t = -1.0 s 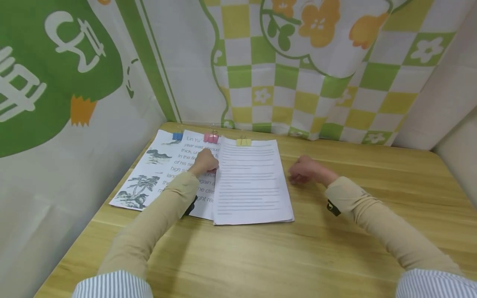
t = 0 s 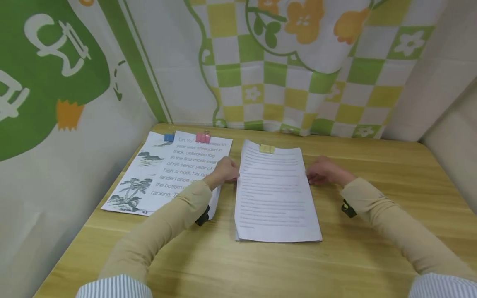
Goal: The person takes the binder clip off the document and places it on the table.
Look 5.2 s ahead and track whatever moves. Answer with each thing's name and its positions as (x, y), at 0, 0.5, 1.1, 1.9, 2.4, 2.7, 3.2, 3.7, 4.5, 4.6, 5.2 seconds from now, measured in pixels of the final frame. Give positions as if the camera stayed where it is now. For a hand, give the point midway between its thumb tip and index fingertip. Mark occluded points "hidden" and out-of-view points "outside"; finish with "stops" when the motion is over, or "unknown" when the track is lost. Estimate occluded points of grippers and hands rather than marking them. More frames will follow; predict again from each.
small-print paper document: (275, 191) (288, 200) (289, 207) (294, 214) (296, 214) (296, 214) stops
yellow binder clip: (267, 149) (281, 155) (281, 159) (283, 163) (282, 163) (282, 163) (282, 164) (282, 165) (282, 165) (281, 164) (274, 153)
left hand: (230, 176) (242, 182) (244, 182) (260, 160) (251, 166) (250, 166) (261, 164) (274, 155) (275, 154) (274, 153) (269, 144)
right hand: (299, 174) (306, 177) (307, 178) (310, 181) (311, 180) (311, 180) (311, 180) (311, 182) stops

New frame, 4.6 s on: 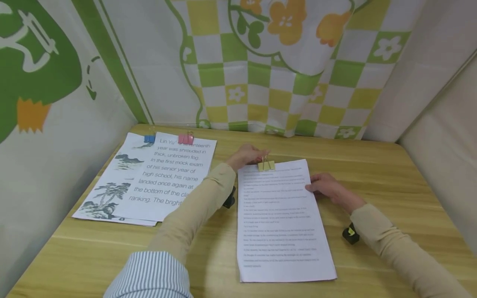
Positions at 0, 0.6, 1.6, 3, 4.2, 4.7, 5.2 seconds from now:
small-print paper document: (282, 219) (281, 220) (282, 220) (318, 209) (355, 204) stops
yellow binder clip: (266, 166) (259, 155) stops
left hand: (259, 154) (254, 145) stops
right hand: (297, 184) (298, 184) (300, 185) (338, 180) (374, 180) stops

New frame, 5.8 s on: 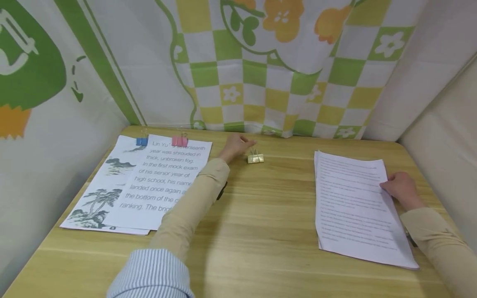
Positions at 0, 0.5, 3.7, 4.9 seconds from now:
large-print paper document: (161, 181) (174, 184) (179, 196) (199, 216)
pink binder clip: (180, 141) (180, 141) (185, 151) (210, 164)
left hand: (245, 142) (175, 146) (144, 175) (166, 188)

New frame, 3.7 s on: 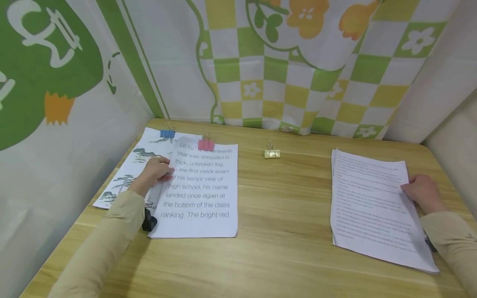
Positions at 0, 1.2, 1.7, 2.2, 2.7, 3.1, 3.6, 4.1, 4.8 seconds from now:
large-print paper document: (198, 187) (216, 206) (234, 214) (245, 216) (252, 215) stops
pink binder clip: (206, 144) (229, 157) (245, 163) (256, 164) (262, 164) stops
left hand: (167, 165) (187, 178) (203, 184) (214, 185) (221, 185) stops
right hand: (397, 186) (397, 186) (397, 185) (398, 185) (396, 180) (370, 168) (327, 166) (299, 171) (286, 179)

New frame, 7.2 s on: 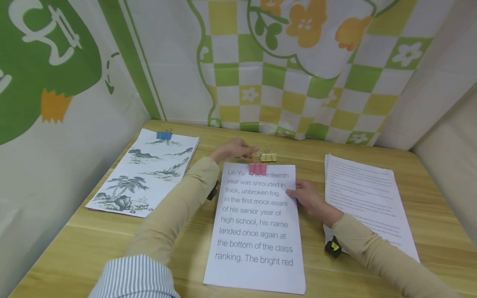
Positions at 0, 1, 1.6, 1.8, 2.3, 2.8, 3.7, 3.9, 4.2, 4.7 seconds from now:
large-print paper document: (256, 223) (258, 223) (256, 223) (255, 222) (253, 220) (254, 222) (253, 222) (254, 222) (255, 221) (270, 217)
pink binder clip: (258, 168) (257, 171) (257, 169) (257, 168) (253, 155) (241, 150) (239, 155) stops
left hand: (249, 152) (253, 157) (256, 157) (255, 155) (247, 142) (238, 138) (235, 144) stops
right hand: (280, 185) (279, 186) (279, 186) (279, 186) (279, 187) (279, 187) (279, 186) (279, 186) (280, 186) (296, 183)

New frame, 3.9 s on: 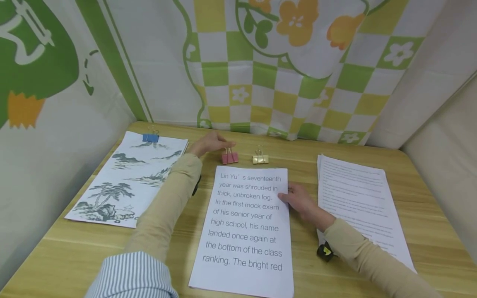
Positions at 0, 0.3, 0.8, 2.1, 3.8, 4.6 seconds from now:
large-print paper document: (246, 227) (247, 226) (263, 221) (277, 216) stops
landscape painting paper stack: (130, 178) (130, 178) (130, 178) (130, 178) (138, 177) (144, 190)
left hand: (225, 145) (224, 144) (224, 144) (222, 144) (107, 159) (110, 169)
right hand: (271, 189) (272, 188) (288, 186) (305, 181) (305, 180) (303, 175)

